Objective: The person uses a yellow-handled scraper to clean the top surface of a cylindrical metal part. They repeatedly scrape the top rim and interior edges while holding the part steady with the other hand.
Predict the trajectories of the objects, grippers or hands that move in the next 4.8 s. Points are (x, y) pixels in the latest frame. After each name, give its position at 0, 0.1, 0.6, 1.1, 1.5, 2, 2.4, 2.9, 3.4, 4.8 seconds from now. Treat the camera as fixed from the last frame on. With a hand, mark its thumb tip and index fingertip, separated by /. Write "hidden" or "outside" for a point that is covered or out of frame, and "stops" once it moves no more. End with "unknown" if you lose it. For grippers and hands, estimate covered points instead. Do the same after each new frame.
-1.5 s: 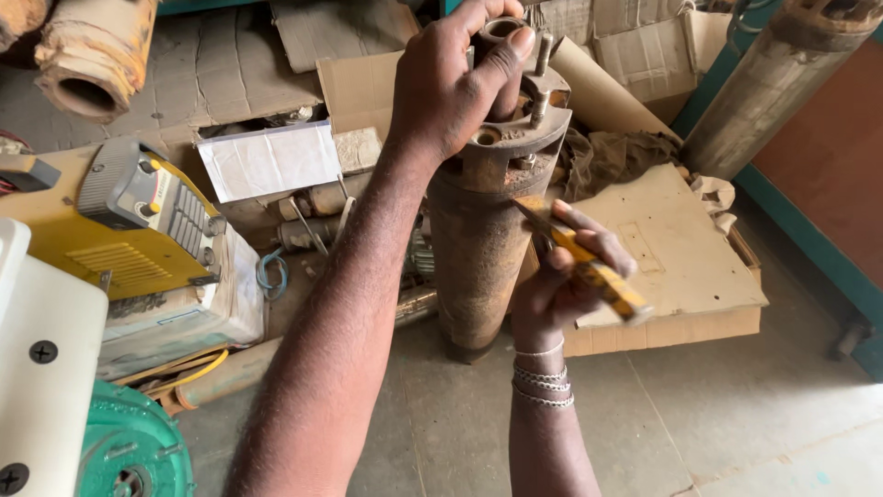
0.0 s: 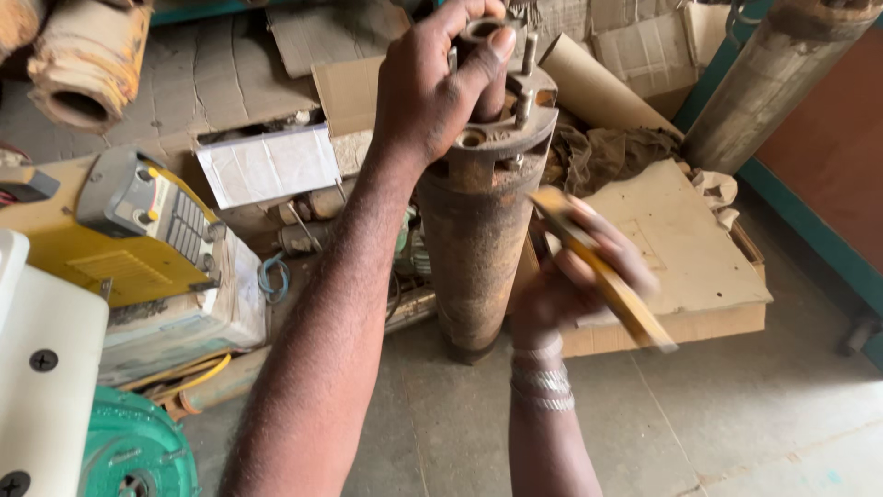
yellow metal scraper: (603, 271) (593, 252) (585, 250) (586, 247) (622, 283) (588, 301) (556, 264) (563, 261) (564, 258) (590, 287)
left hand: (510, 34)/(500, 25) (506, 38)/(500, 28) (504, 41)/(493, 40) (502, 41)/(486, 52) (504, 33)/(492, 40) (503, 31)/(494, 34) (502, 37)/(498, 31) (506, 35)/(500, 54) (505, 31)/(502, 43) (503, 29)/(496, 40)
right hand: (595, 264)/(618, 244) (572, 240)/(594, 222) (568, 250)/(586, 230) (579, 255)/(605, 231) (598, 275)/(623, 241) (554, 271)/(589, 262) (540, 265)/(578, 245) (550, 254)/(583, 241) (549, 262)/(581, 246) (541, 251)/(577, 241)

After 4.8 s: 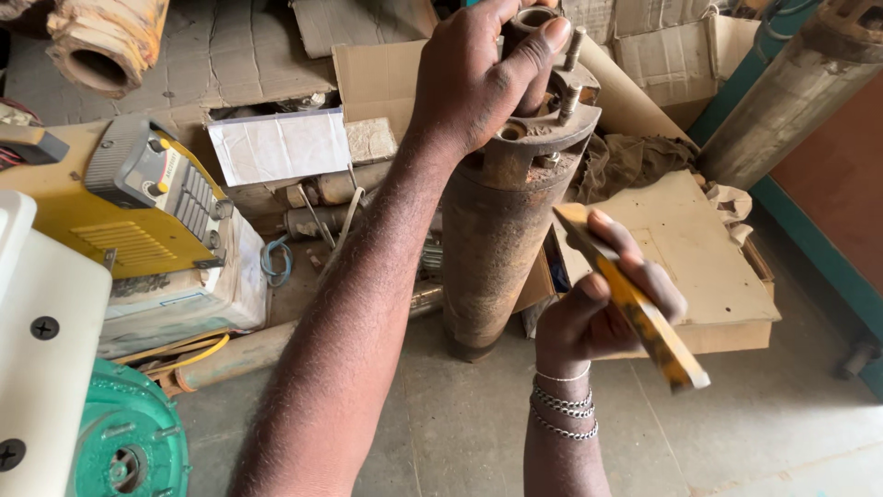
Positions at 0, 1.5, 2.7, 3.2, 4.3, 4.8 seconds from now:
yellow metal scraper: (631, 295) (625, 281) (633, 245) (657, 314) (611, 315) (614, 309)
left hand: (563, 18)/(549, 30) (557, 20)/(552, 6) (556, 25)/(544, 6) (556, 39)/(546, 14) (544, 15)/outside (571, 98)/(539, 6)
right hand: (582, 255)/(618, 247) (594, 268)/(626, 242) (615, 236)/(651, 221) (625, 304)/(632, 283) (597, 309)/(596, 301) (606, 309)/(610, 290)

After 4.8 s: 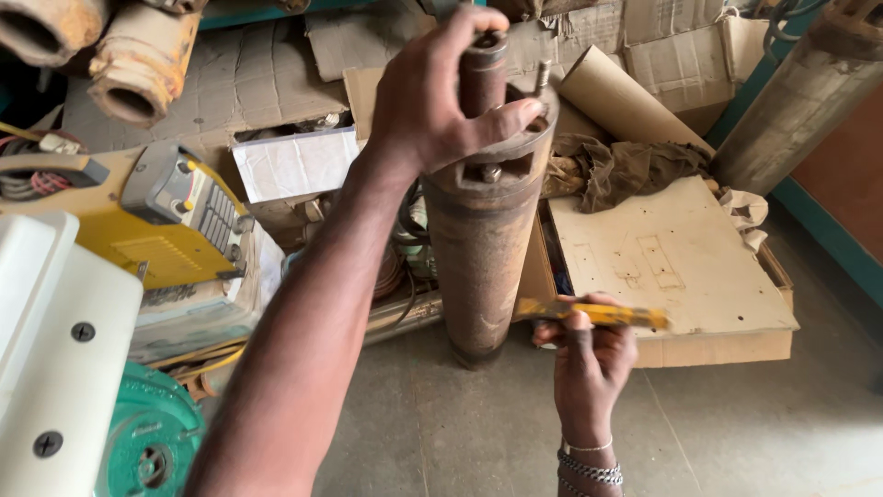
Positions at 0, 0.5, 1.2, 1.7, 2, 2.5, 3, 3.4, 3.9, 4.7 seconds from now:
yellow metal scraper: (593, 313) (638, 268) (641, 180) (577, 128) (587, 137) (598, 156) (588, 163) (646, 214) (701, 197) (696, 208)
rusty cylindrical pump motor: (481, 218) (474, 211) (476, 206) (473, 198) (474, 193) (475, 201) (477, 203) (482, 208) (483, 209) (477, 204)
left hand: (530, 113)/(500, 30) (534, 94)/(493, 33) (517, 53)/(466, 14) (493, 45)/(466, 14) stops
right hand: (584, 313)/(590, 295) (605, 241)/(651, 235) (596, 169)/(631, 162) (581, 144)/(578, 139) (572, 137)/(592, 125) (579, 156)/(605, 137) (568, 164)/(593, 150) (606, 188)/(620, 174) (656, 175)/(673, 156) (660, 184)/(667, 166)

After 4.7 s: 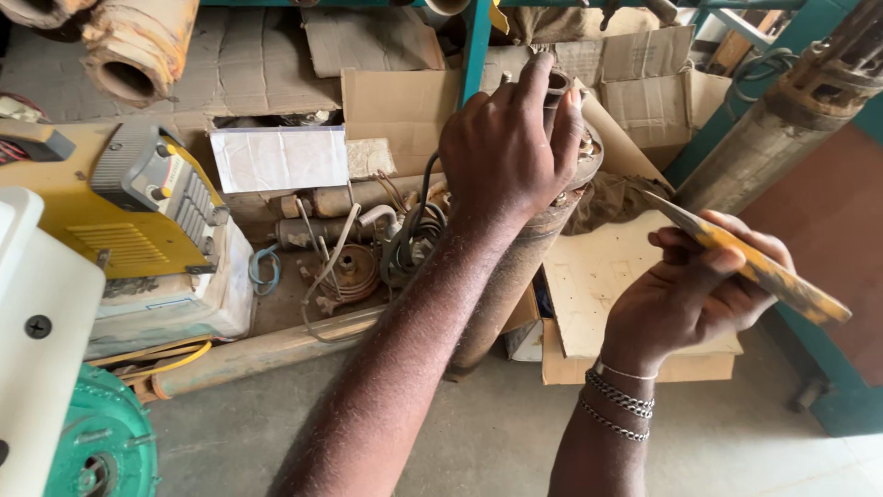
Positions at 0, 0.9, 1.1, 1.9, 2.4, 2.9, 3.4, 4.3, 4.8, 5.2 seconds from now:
yellow metal scraper: (745, 257) (675, 220) (731, 247) (687, 244) (697, 237) (681, 248) (705, 253) (606, 239) (603, 198) (616, 230)
left hand: (573, 89)/(542, 51) (574, 90)/(545, 49) (570, 91)/(542, 54) (575, 94)/(549, 51) (566, 90)/(540, 51) (569, 91)/(544, 54) (574, 90)/(552, 53) (569, 91)/(548, 51) (565, 84)/(545, 48) (566, 76)/(537, 30)
right hand: (717, 233)/(715, 217) (699, 235)/(696, 221) (707, 235)/(714, 217) (659, 222)/(692, 225) (667, 218)/(689, 211) (652, 230)/(668, 212) (684, 239)/(712, 224) (593, 219)/(611, 216) (584, 189)/(593, 184) (583, 202)/(590, 191)

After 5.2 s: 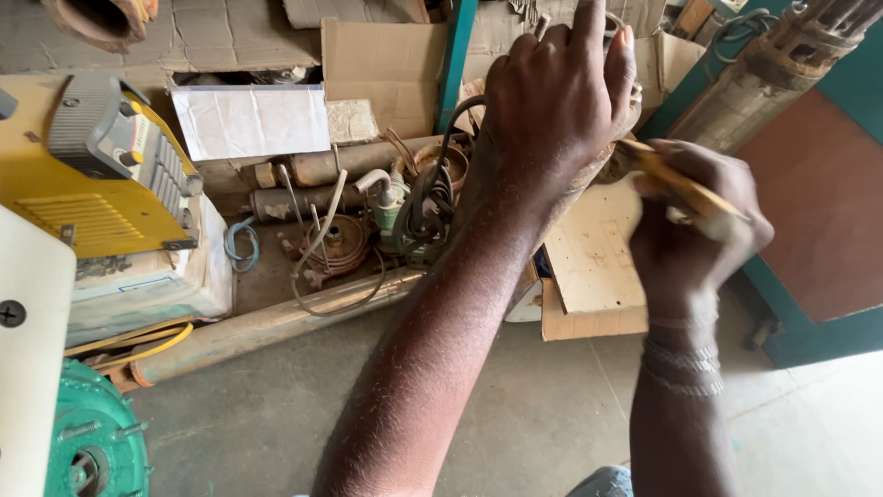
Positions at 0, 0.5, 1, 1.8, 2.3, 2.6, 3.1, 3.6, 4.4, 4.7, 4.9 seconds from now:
yellow metal scraper: (683, 185) (687, 187) (689, 195) (736, 218) (735, 269) (768, 286) (674, 259) (663, 255) (683, 268) (682, 279) (663, 264)
rusty cylindrical pump motor: (559, 186) (568, 186) (573, 188) (575, 199) (600, 200) (615, 201) (601, 200) (593, 195) stops
left hand: (621, 21)/outside (619, 22)/outside (624, 26)/outside (631, 26)/outside (634, 37)/outside (639, 44)/(635, 6) (629, 38)/outside (625, 32)/outside (633, 30)/outside stops
right hand: (645, 157)/(659, 144) (649, 150)/(666, 143) (657, 158)/(673, 148) (708, 205)/(722, 197) (742, 272)/(732, 248) (765, 286)/(762, 267) (664, 248)/(680, 247) (658, 246)/(665, 241) (662, 253)/(673, 241) (667, 256)/(672, 242) (641, 254)/(657, 242)

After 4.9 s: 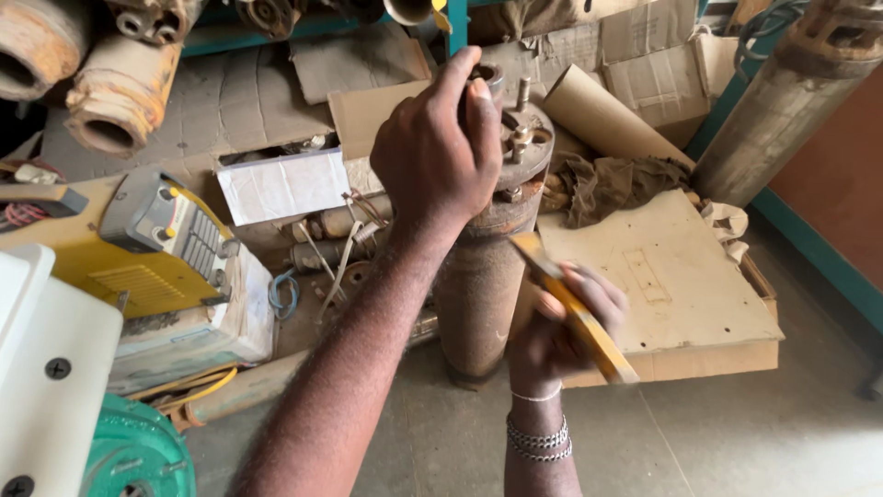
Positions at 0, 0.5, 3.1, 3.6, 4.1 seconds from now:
yellow metal scraper: (573, 306) (561, 306) (547, 270) (500, 270) (508, 267)
rusty cylindrical pump motor: (486, 243) (482, 244) hidden (455, 235) (444, 234)
right hand: (540, 298)/(572, 281) (539, 290)/(564, 281) (520, 272)/(555, 246) (469, 261)/(513, 236) (479, 249)/(521, 227)

